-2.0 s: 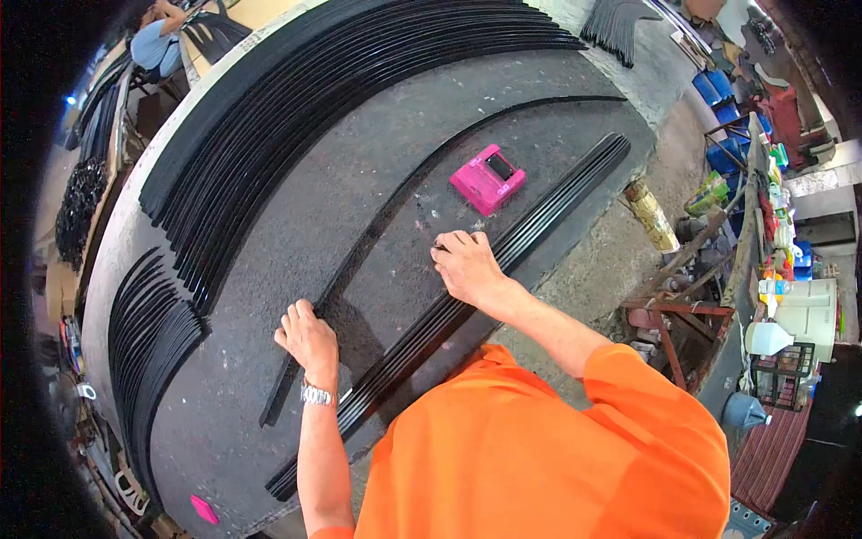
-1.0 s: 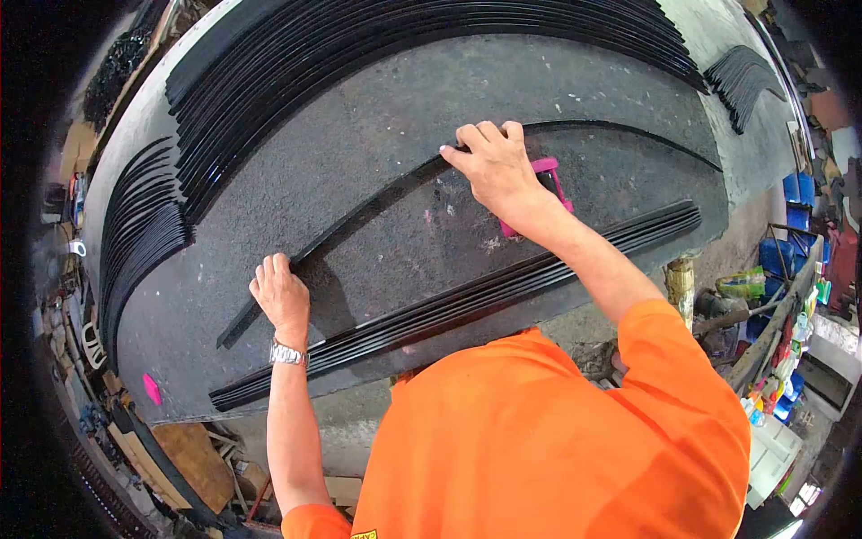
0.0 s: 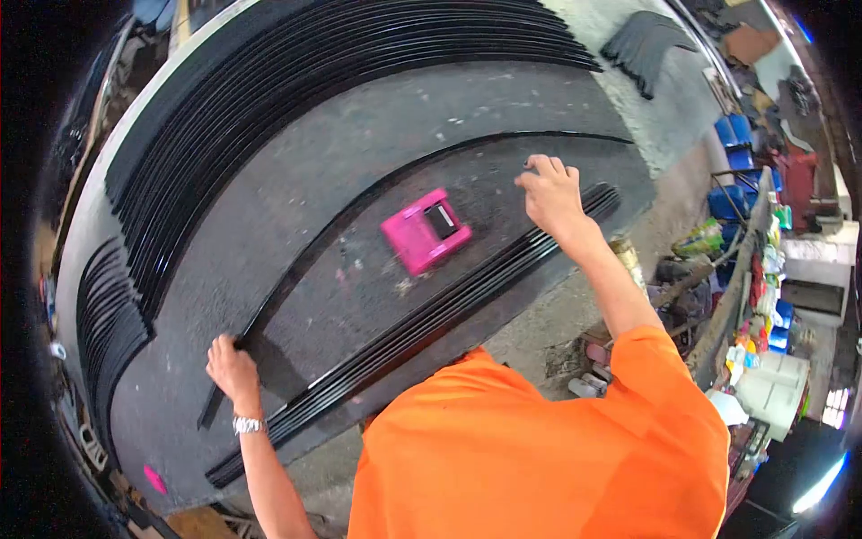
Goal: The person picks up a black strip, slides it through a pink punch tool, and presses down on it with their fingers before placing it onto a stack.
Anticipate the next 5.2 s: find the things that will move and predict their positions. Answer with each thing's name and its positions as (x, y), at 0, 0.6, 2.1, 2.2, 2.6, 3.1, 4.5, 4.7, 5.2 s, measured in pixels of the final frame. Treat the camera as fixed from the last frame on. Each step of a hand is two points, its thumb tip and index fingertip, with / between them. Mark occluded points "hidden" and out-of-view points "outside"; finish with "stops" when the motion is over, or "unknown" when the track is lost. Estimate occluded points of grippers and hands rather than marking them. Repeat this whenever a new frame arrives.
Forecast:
long black strip: (347, 213) (383, 186) (233, 434) (229, 449) (215, 430) (226, 377) (226, 444) (226, 455) (381, 317)
left hand: (234, 352)/(232, 341) (214, 388)/(209, 376) (157, 431)/(147, 430) (156, 429)/(146, 427) (152, 419)/(140, 416) (149, 410)/(139, 408) (153, 428)/(144, 428) (153, 432)/(145, 431) (150, 463)/(142, 457)
right hand: (530, 191)/(520, 177) (572, 140)/(565, 114) (829, 205)/(849, 199) (835, 229)/(855, 231) (829, 228)/(852, 211) (769, 165)/(787, 143) (786, 220)/(825, 204) (781, 243)/(827, 229) (665, 233)/(702, 195)

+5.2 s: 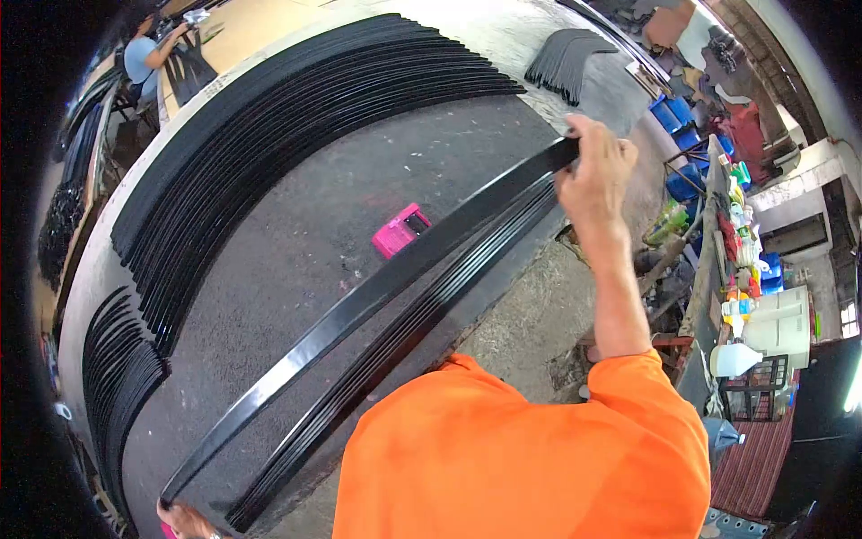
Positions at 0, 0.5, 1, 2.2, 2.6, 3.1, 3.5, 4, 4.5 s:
long black strip: (384, 284) (366, 304) (351, 306) (366, 293) (330, 284) (320, 219) (343, 206) (345, 214) (345, 214)
left hand: (164, 503)/(155, 497) (169, 508)/(160, 507) (157, 499)/(149, 499) (165, 491)/(153, 481) (191, 480)/(183, 479) (220, 425)/(209, 425) (243, 399)/(215, 392) (325, 344)/(290, 350) (278, 347)/(241, 331)
right hand: (566, 160)/(568, 118) (545, 165)/(540, 126) (529, 174)/(523, 141) (529, 180)/(521, 151) (507, 158)/(493, 142) (493, 133)/(487, 123) (496, 161)/(491, 144) (501, 175)/(498, 157) (508, 147)/(502, 118)

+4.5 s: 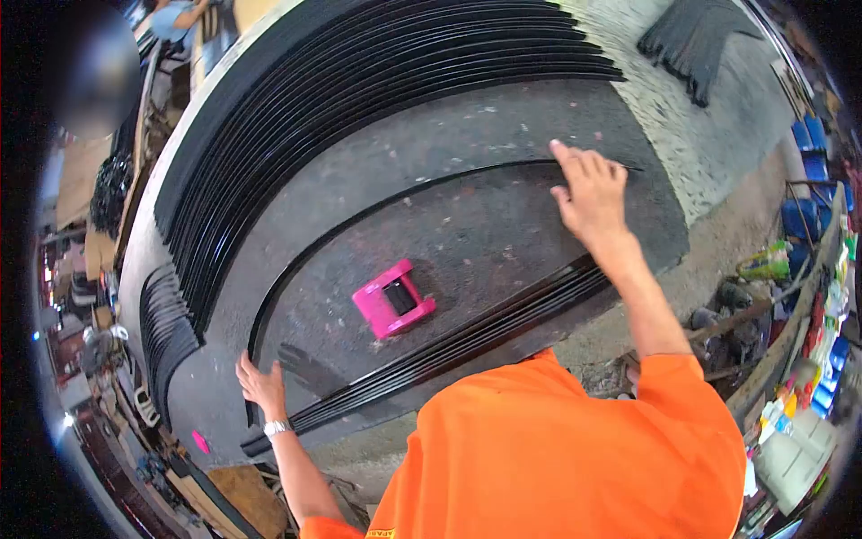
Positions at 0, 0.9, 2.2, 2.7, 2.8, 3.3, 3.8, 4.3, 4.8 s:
long black strip: (364, 214) (367, 148) (345, 139) (345, 139) (345, 139) (249, 228) (341, 137) stops
left hand: (275, 364)/(244, 351) (235, 293)/(233, 287) (297, 366)/(282, 358) (256, 373)/(230, 368) (239, 371)/(214, 366) (208, 338)/(198, 329) (229, 353)/(213, 348) (263, 364)/(245, 361) (322, 356)/(295, 358)
right hand: (559, 191)/(555, 147) (560, 100)/(542, 73) (560, 173)/(561, 149) (534, 249)/(535, 224) (526, 271)/(528, 245) (497, 339)/(504, 314) (493, 343)/(497, 317) (553, 272)/(556, 248) (636, 102)/(635, 73)

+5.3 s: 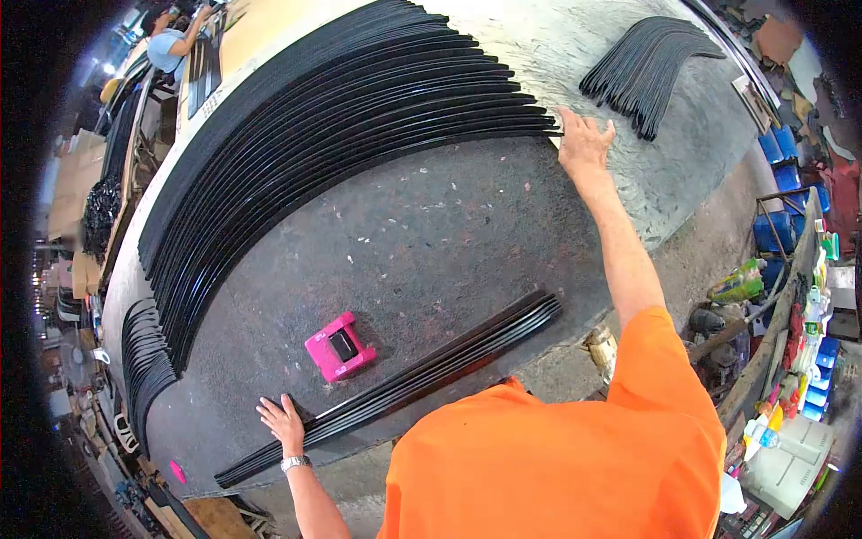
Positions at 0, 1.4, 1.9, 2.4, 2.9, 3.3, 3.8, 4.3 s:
right hand: (571, 136)/(559, 109) (566, 195)/(561, 175) (571, 135)/(569, 113) (573, 136)/(565, 110) (548, 188)/(550, 170) (529, 210)/(545, 195) (456, 313)/(464, 289) (426, 362)/(426, 338)

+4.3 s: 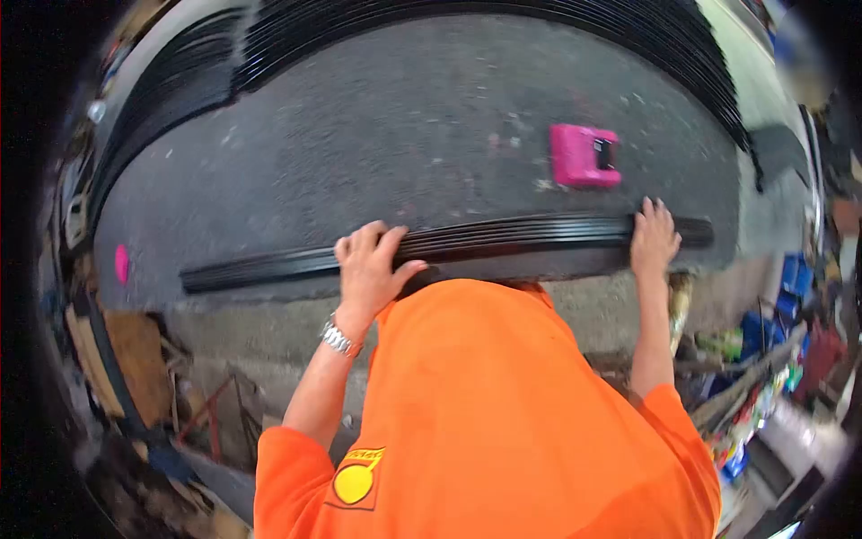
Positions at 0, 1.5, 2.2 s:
left hand: (421, 266)/(404, 230) (566, 247)/(570, 202) (574, 243)/(562, 198)
right hand: (639, 218)/(648, 199) (626, 232)/(655, 210) (676, 244)/(692, 223)

